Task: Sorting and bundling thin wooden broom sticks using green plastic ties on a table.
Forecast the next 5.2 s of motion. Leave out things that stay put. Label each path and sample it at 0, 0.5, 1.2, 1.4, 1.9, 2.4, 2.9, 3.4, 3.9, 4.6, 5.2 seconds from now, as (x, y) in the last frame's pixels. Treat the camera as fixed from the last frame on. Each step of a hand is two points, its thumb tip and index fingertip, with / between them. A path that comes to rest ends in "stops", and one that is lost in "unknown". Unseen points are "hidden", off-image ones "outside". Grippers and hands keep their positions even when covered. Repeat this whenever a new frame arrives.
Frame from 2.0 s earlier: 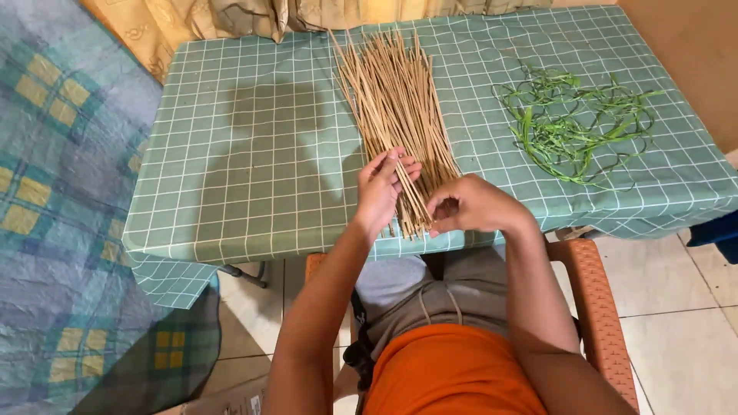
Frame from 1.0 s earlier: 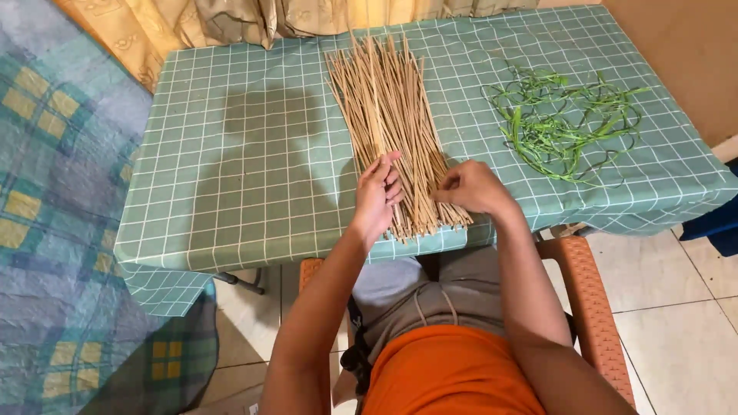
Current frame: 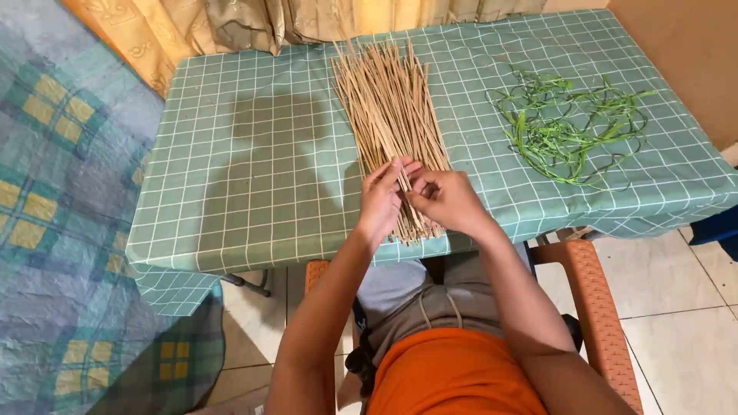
bundle of thin wooden sticks: (381, 133) (390, 140) (384, 139) (381, 139) (380, 136) (377, 136) (367, 132) (375, 130) (385, 123) (399, 130) (387, 134)
left hand: (397, 159)/(408, 155) (406, 163)/(416, 162) (401, 162)/(411, 162) (399, 160)/(407, 161) (399, 161)/(405, 160) (397, 160)/(404, 160) (384, 158)/(393, 158) (390, 159)/(400, 160) (394, 159)/(408, 161) (410, 159)/(420, 162) (395, 158)/(405, 162)
right hand: (412, 194)/(413, 194) (433, 244)/(433, 227) (431, 231)/(426, 223) (428, 228)/(425, 224) (428, 228)/(428, 221) (428, 221)/(418, 216) (421, 220)/(415, 213) (408, 220)/(412, 208) (440, 174)/(451, 172) (434, 166)/(427, 172) (411, 238)/(411, 226)

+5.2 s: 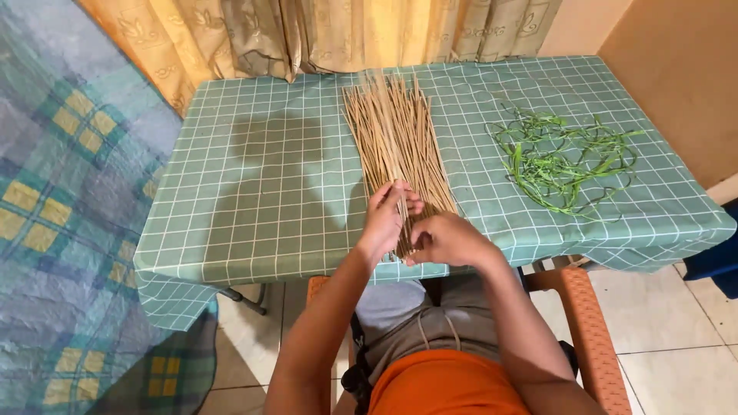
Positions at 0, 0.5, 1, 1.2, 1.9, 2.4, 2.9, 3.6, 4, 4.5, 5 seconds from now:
bundle of thin wooden sticks: (392, 159) (380, 154) (382, 148) (382, 147) (389, 153) (394, 152) (405, 142) (366, 146) (368, 146) (372, 145) (391, 138)
thin wooden stick: hidden hidden hidden hidden (437, 176) (463, 170) (414, 115) hidden hidden hidden hidden
thin wooden stick: hidden hidden hidden hidden hidden (419, 241) (419, 241) (419, 219) (434, 192) (450, 170) hidden
left hand: (399, 182)/(409, 186) (389, 180)/(403, 184) (388, 180)/(400, 188) (388, 179)/(401, 188) (391, 182)/(402, 192) (395, 185)/(404, 196) (407, 181)/(416, 199) (381, 176)/(392, 189) (382, 177)/(393, 190) (382, 176)/(396, 191) (397, 171)/(416, 185)
right hand: (412, 258)/(412, 247) (410, 242)/(420, 237) (425, 211)/(431, 184) (429, 213)/(427, 189) (445, 212)/(447, 205) (470, 204)/(467, 197) (412, 213)/(420, 197) (426, 263)/(443, 271) (452, 231)/(460, 236) (473, 205)/(473, 207) (420, 204)/(419, 211)

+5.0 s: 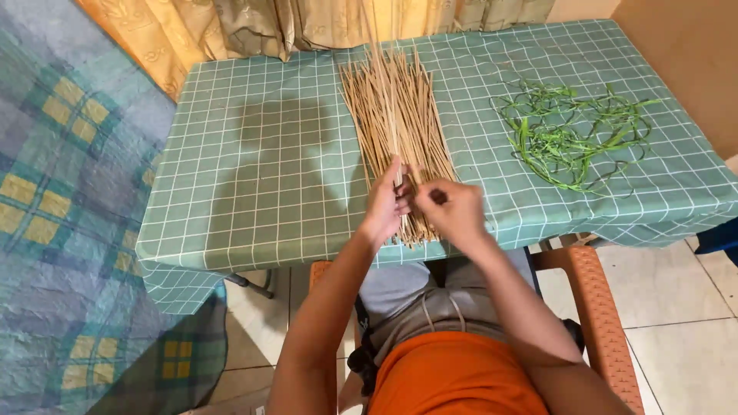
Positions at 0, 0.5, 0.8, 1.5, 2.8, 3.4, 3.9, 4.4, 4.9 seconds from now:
bundle of thin wooden sticks: (389, 119) (394, 124) (397, 126) (389, 124) (372, 130) (389, 123) (495, 128) (487, 130) (391, 118)
left hand: (396, 154)/(417, 168) (407, 164)/(414, 183) (410, 168)/(422, 178) (389, 158)/(415, 174) (384, 159)/(401, 172) (390, 161)/(413, 180) (453, 199)/(458, 212) (456, 197)/(461, 213) (395, 163)/(398, 177)
right hand: (421, 187)/(420, 194) (412, 207)/(413, 206) (433, 188)/(431, 190) (451, 177)/(445, 163) (410, 239)/(417, 231) (410, 199)/(421, 199) (484, 162)/(498, 135) (484, 158)/(490, 134) (433, 200)/(443, 193)

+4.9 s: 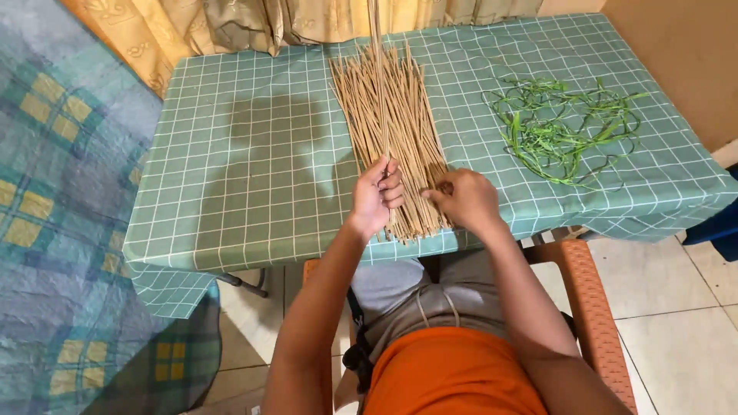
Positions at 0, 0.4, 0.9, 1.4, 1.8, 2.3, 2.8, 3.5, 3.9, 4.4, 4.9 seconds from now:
bundle of thin wooden sticks: (383, 110) (387, 109) (385, 110) (388, 112) (405, 114) (407, 113) (408, 113) (414, 102) (420, 99) (417, 106) (428, 110)
thin wooden stick: hidden hidden (441, 125) (445, 101) (434, 93) (420, 85) hidden hidden hidden hidden hidden
left hand: (387, 156)/(390, 170) (388, 156)/(394, 171) (386, 154)/(393, 169) (389, 156)/(399, 171) (409, 165)/(420, 172) (412, 163)/(415, 164) (406, 161)/(419, 176) (415, 167)/(428, 175) (423, 176)/(436, 169) (426, 184)/(433, 180) (434, 189)/(441, 179)
right hand: (426, 193)/(436, 186) (447, 191)/(442, 172) (460, 188)/(458, 179) (439, 179)/(436, 164) (417, 189)/(417, 177) (417, 186)/(417, 176) (447, 157)/(445, 140) (409, 72)/(405, 95) (415, 65)/(410, 87) (414, 68)/(403, 93) (429, 71)/(414, 96)

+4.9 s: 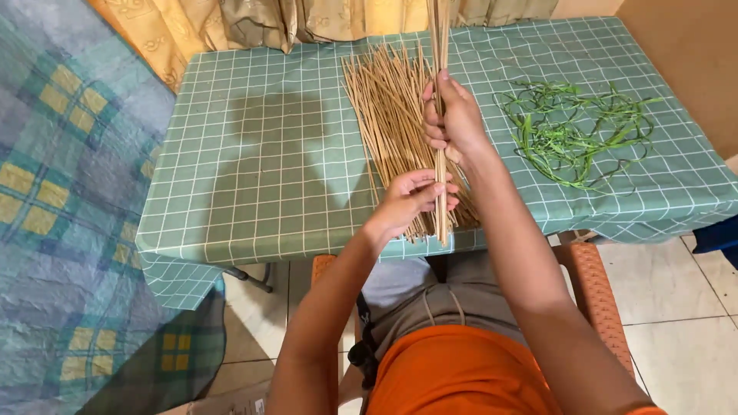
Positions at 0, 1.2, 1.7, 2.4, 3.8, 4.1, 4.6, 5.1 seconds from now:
bundle of thin wooden sticks: (441, 110) (399, 116) (384, 111) (391, 110) (415, 109) (405, 113) (411, 111) (389, 107)
left hand: (444, 189)/(451, 179) (400, 152)/(405, 176) (393, 149)/(402, 175) (389, 150)/(403, 175) (425, 163)/(428, 176) (417, 165)/(427, 175) (406, 154)/(418, 182) (389, 149)/(402, 177)
right hand: (443, 71)/(427, 95) (414, 235)/(429, 189) (417, 221)/(439, 188) (451, 185)/(463, 178) (427, 210)/(423, 210) (412, 226)/(416, 221) (419, 234)/(433, 224) (454, 199)/(467, 194)

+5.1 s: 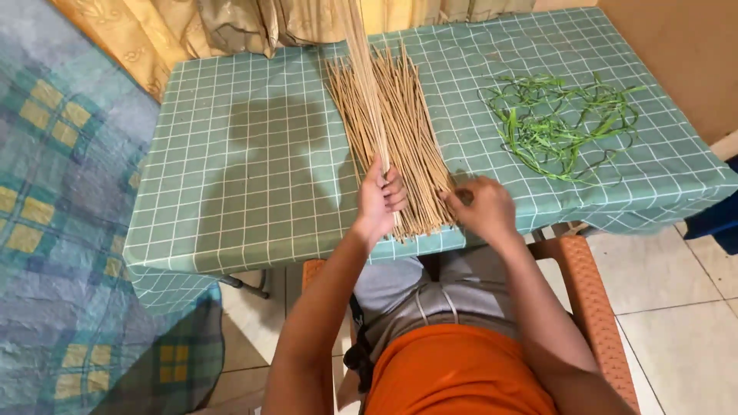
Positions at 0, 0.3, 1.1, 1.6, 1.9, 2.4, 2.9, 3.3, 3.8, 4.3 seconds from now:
bundle of thin wooden sticks: (372, 110) (372, 108) (371, 110) (371, 110) (372, 110) (386, 118) (367, 112) (367, 113) (376, 110) (372, 108)
thin wooden stick: hidden hidden hidden (434, 155) (459, 132) hidden hidden hidden hidden hidden
left hand: (375, 152)/(389, 179) (375, 153)/(389, 179) (374, 153)/(388, 180) (374, 155)/(388, 179) (374, 154)/(390, 179) (404, 155)/(413, 170) (364, 146)/(397, 163) (376, 149)/(393, 172) (380, 156)/(395, 178) (378, 158)/(393, 177)
right hand: (444, 198)/(456, 193) (453, 194)/(457, 191) (441, 194)/(453, 193) (451, 191)/(454, 191) (487, 174)/(487, 169) (413, 206)/(415, 200) (416, 206)/(423, 210) (398, 227)/(416, 212) (414, 195)/(420, 178) (438, 181)/(432, 159)

